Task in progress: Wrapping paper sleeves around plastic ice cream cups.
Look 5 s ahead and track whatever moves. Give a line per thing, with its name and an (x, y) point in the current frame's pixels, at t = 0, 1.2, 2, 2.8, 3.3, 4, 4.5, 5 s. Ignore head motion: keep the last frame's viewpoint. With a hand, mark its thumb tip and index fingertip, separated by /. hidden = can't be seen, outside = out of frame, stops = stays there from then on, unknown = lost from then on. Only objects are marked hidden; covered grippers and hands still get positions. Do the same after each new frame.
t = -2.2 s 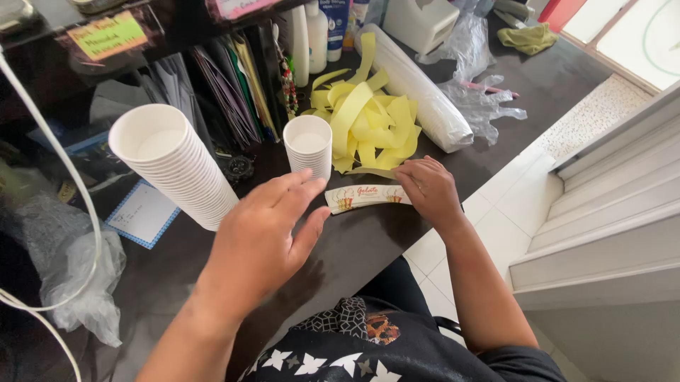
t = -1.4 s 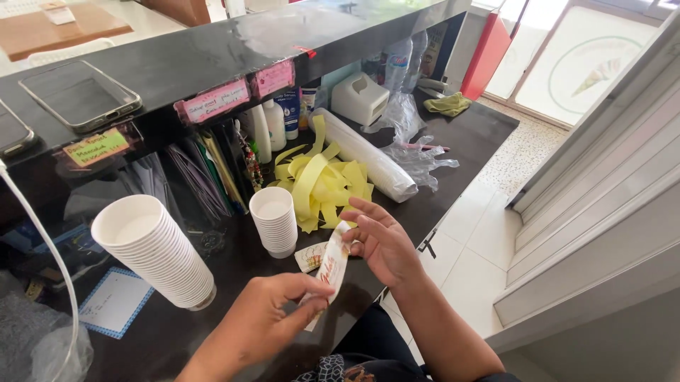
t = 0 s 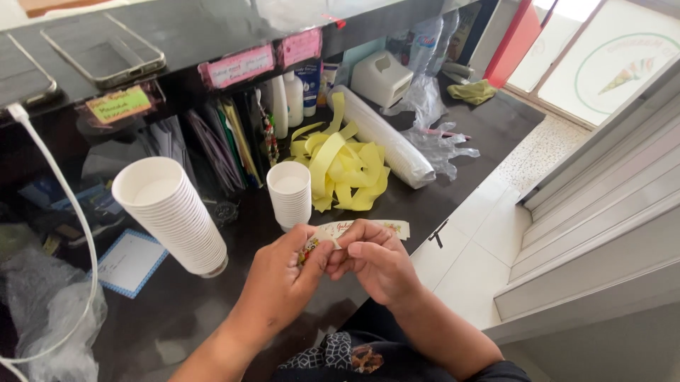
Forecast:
printed gelato paper sleeve: (316, 248) hidden (334, 255) (316, 258) (310, 317) (276, 311) (326, 320) (374, 289)
yellow backing strip: hidden hidden hidden hidden hidden (351, 162) (331, 199) (326, 213)
left hand: (327, 251)/(324, 242) (334, 270)/(324, 268) (338, 262)/(320, 270) (332, 262)/(327, 236) (325, 296)/(340, 279) (265, 346)/(238, 347) (331, 266)/(316, 267) (383, 243)/(376, 224)
right hand: (354, 248)/(344, 245) (347, 268)/(343, 266) (347, 261)/(345, 260) (347, 260)/(346, 259) (349, 278)/(345, 279) (372, 136)/(371, 138) (338, 222)/(329, 221) (360, 265)/(357, 257)

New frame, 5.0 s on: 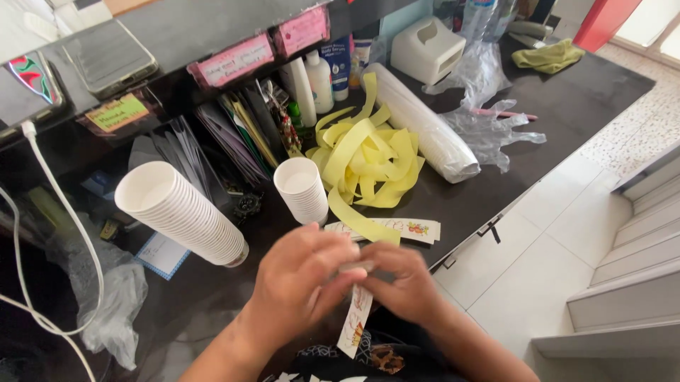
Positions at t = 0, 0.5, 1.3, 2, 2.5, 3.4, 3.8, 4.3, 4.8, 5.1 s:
printed gelato paper sleeve: (356, 318) (537, 269) (299, 306) (291, 258) (297, 260) (308, 293) (305, 276) (332, 324) (500, 274) (360, 296)
small white ice cream cup: (296, 179) (289, 185) (286, 257) (286, 248) (290, 250) (305, 284) (291, 269) (322, 308) (297, 252) (300, 252)
left hand: (363, 270)/(352, 248) (299, 201)/(291, 195) (265, 291)/(283, 285) (263, 290)/(281, 283) (273, 294)/(286, 285) (273, 340)/(281, 325) (269, 319)/(275, 302) (293, 365)/(298, 332) (275, 299)/(276, 281) (275, 302)/(269, 292)
right hand: (354, 281)/(352, 273) (494, 247)/(528, 237) (312, 282)/(303, 287) (310, 242)/(296, 226) (313, 243)/(300, 227) (340, 226)/(341, 238) (355, 221)/(353, 217) (370, 223)/(368, 222) (649, 261)/(617, 238) (379, 290)/(421, 220)

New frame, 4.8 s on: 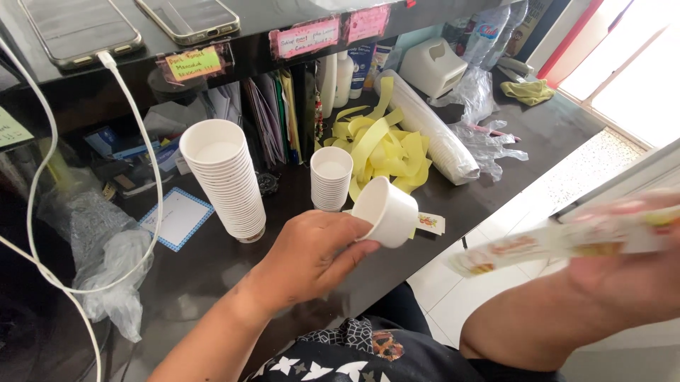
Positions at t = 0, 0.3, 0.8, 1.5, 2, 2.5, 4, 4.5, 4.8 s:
printed gelato paper sleeve: (552, 244) (467, 244) (403, 230) (395, 226) (391, 225) (396, 231) (405, 222) (384, 218) (394, 201)
left hand: (371, 249)/(372, 234) (371, 252)/(368, 242) (363, 248)/(375, 235) (363, 238)/(374, 244) (365, 239)/(372, 248) (370, 248)/(379, 245) (359, 255)/(374, 250) (377, 247)/(374, 244) (389, 241)/(383, 243)
right hand: outside/(654, 214) (484, 240)/(542, 180) (412, 231)/(460, 177) (402, 227)/(443, 176) (399, 224)/(441, 173) (449, 194)/(458, 193) (388, 267)/(417, 193) (358, 249)/(403, 182) (470, 221)/(401, 161)

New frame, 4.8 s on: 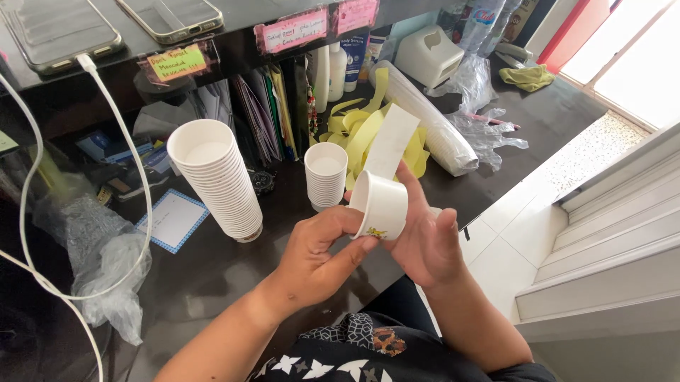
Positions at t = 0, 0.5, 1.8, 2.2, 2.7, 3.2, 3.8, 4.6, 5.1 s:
printed gelato paper sleeve: (386, 196) (385, 218) (200, 145) (210, 148) hidden hidden hidden hidden hidden
small white ice cream cup: (378, 207) (378, 214) (168, 124) (188, 131) (189, 138) stops
yellow backing strip: hidden hidden (370, 205) (401, 142) hidden hidden hidden hidden hidden
printed gelato paper sleeve: hidden hidden (359, 213) (359, 213) (376, 217) (377, 216) (377, 216) (367, 202) (345, 209)
left hand: (381, 237)/(375, 239) (382, 241)/(372, 245) (182, 157)/(196, 124) (187, 155)/(202, 124) (231, 159)/(224, 122) (236, 152)/(230, 125) (244, 158)/(237, 127) (338, 217)/(338, 183) (298, 200)/(298, 190)
right hand: (463, 214)/(394, 155) (445, 261)/(439, 141) (392, 223)/(388, 202) (432, 158)/(435, 153) (381, 220)/(384, 203) (384, 227)/(385, 207) (388, 229)/(387, 209) (390, 221)/(386, 207) (404, 222)/(398, 216)

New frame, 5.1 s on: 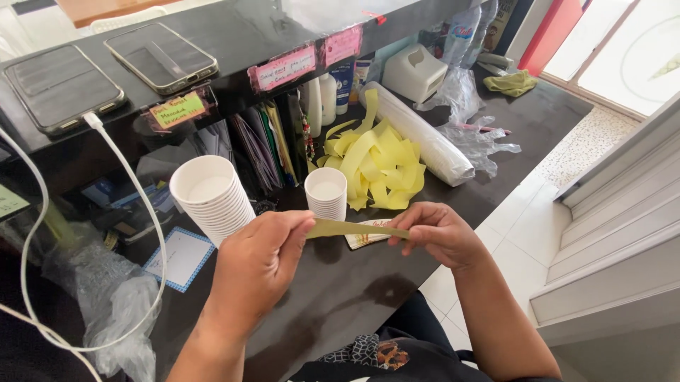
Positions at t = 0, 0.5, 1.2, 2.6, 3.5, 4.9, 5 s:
printed gelato paper sleeve: (353, 228) (361, 252) (350, 225) (337, 233) (352, 255) (361, 282) (362, 284)
left hand: (307, 226)/(306, 217) (360, 274)/(364, 233) (351, 239)/(349, 245) (344, 240)/(343, 236) (342, 265)/(358, 236) (319, 278)/(326, 272) (350, 287)/(358, 283)
right hand: (411, 234)/(404, 228) (370, 274)/(368, 247) (367, 235)/(374, 231) (367, 241)/(361, 235) (364, 260)/(364, 254) (351, 294)/(331, 260) (351, 298)/(347, 286)

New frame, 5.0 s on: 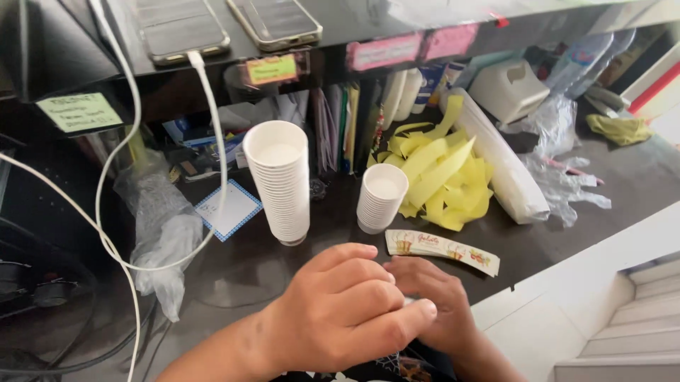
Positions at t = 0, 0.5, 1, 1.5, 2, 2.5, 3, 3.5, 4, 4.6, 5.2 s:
printed gelato paper sleeve: (409, 302) (517, 245) (477, 188) (391, 134) (376, 135) (372, 134) (390, 128) (435, 132) (489, 216) (392, 132) (383, 133)
small white ice cream cup: (385, 186) (373, 178) (383, 154) (362, 131) (356, 134) (350, 132) (356, 129) (355, 126) (307, 102) (368, 131) (364, 136)
left hand: (415, 310)/(427, 311) (373, 197)/(371, 196) (388, 177)/(382, 183) (341, 157)/(359, 156) (348, 167)/(361, 154) (346, 164)/(356, 154) (339, 156)/(352, 147) (335, 158)/(348, 146) (280, 151)/(287, 135) (352, 155)/(367, 153) (356, 167)/(369, 156)
right hand: (389, 311)/(389, 298) (490, 259)/(492, 242) (496, 176)/(479, 175) (397, 126)/(393, 113) (375, 136)/(373, 119) (371, 136)/(373, 123) (384, 142)/(387, 132) (445, 137)/(442, 121) (502, 147)/(496, 123) (392, 132)/(392, 118) (379, 137)/(382, 126)

